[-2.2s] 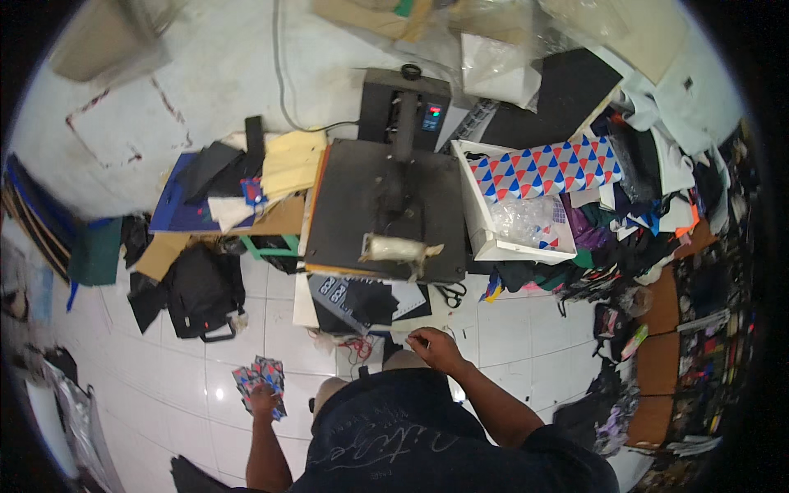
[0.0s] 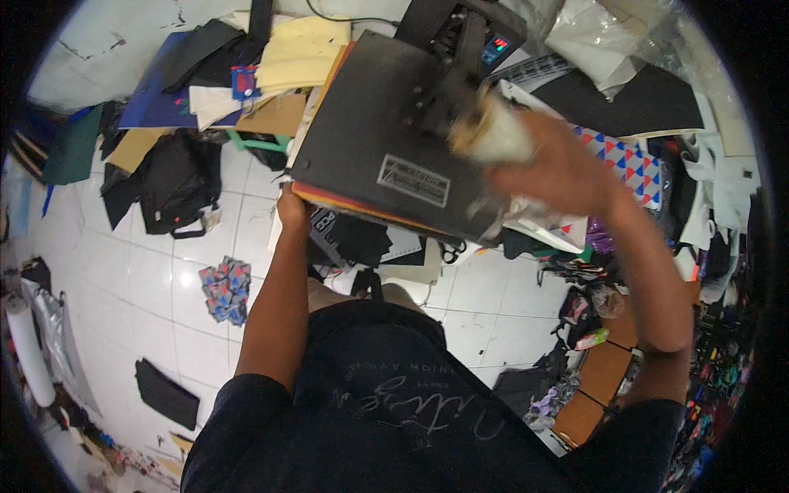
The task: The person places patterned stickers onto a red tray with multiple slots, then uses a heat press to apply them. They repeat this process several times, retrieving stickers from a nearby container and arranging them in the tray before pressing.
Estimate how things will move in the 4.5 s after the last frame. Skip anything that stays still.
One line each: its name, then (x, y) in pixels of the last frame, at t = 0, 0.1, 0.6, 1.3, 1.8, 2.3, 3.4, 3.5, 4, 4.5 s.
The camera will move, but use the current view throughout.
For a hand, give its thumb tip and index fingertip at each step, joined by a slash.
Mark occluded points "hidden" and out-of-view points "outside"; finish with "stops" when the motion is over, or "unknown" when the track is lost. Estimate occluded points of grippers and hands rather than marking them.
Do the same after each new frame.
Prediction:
heat press lid with handle: (404, 136) (403, 129) (426, 98) (444, 89) (463, 80) stops
gray, red and blue patterned patch: hidden hidden (338, 155) (338, 155) (338, 155) (337, 156) (391, 158) (395, 171) (385, 178) (393, 164)
left hand: (287, 184)/(298, 180) (274, 192)/(280, 192) (280, 349)/(283, 354) (278, 297)/(280, 297) (299, 185)/(280, 176) (332, 168)/(304, 149) (369, 169)/(369, 161) (382, 174)/(375, 162) (381, 186)/(351, 164) (382, 167)/(373, 140)
right hand: (491, 173)/(491, 142) (529, 107)/(526, 75) unknown

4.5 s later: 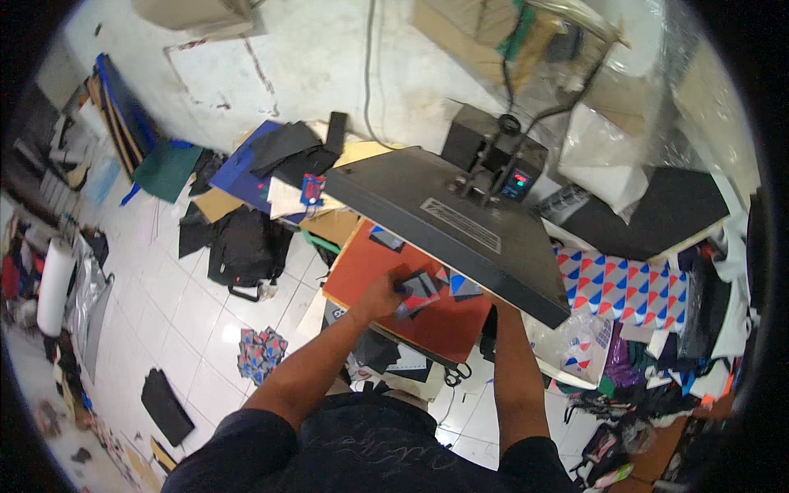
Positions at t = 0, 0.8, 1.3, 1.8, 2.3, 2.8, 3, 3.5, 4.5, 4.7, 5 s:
gray, red and blue patterned patch: (418, 292) (409, 260) (406, 260) (407, 251) (408, 268) (371, 334) (343, 320) (239, 375) (234, 390) (221, 380) hidden
gray, red and blue patterned patch: hidden hidden hidden (464, 300) (447, 336) (400, 338) (369, 342) (262, 378) (250, 385) (237, 377) hidden
left hand: (409, 292)/(408, 268) (399, 245)/(388, 229) (395, 239)/(384, 224) (397, 238)/(393, 224) (401, 266)/(402, 261) (366, 324)/(379, 320) (346, 332)/(347, 320) (240, 378)/(242, 367) (230, 393)/(232, 388) (219, 384)/(221, 379) (218, 403)/(218, 409)

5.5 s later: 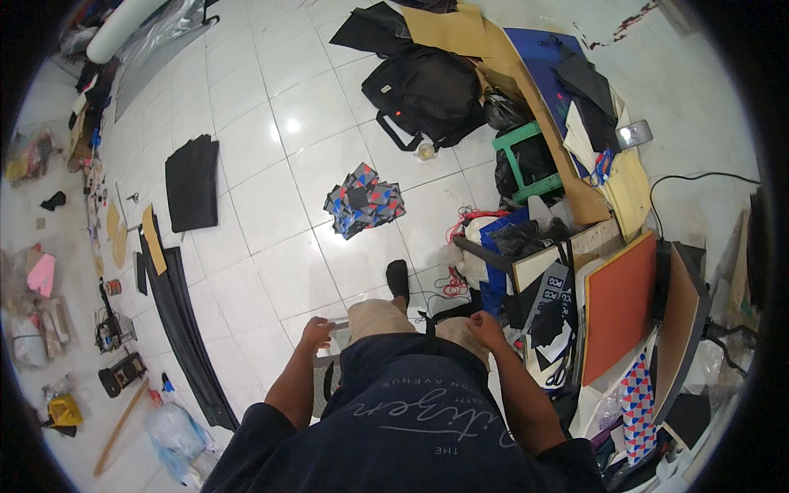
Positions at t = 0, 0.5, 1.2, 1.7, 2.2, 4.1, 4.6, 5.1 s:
left hand: (334, 322)/(327, 321) (323, 247)/(320, 245) (387, 253)/(383, 248) (422, 306)/(417, 303) (427, 316)/(421, 305) unknown
right hand: (466, 323)/(473, 318) (474, 333)/(479, 331) (483, 381)/(482, 382) (513, 403)/(509, 404) (595, 409)/(597, 414) (484, 294)/(487, 285) (559, 164)/(559, 163) (617, 131)/(636, 163)

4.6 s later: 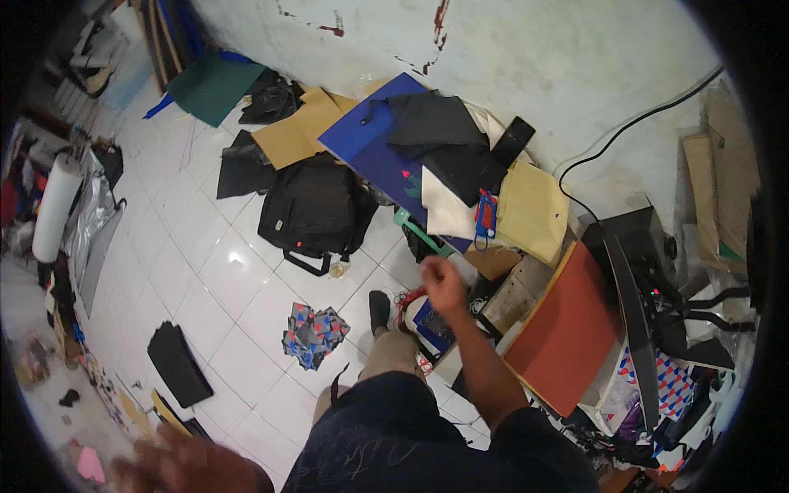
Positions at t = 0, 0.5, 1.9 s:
black smartphone: (513, 141) (522, 139) (222, 383)
left hand: outside (278, 454)/(269, 444) (265, 449)/(266, 442)
right hand: (424, 269)/(426, 264) (497, 145)/(535, 162) (246, 405)/(222, 367)

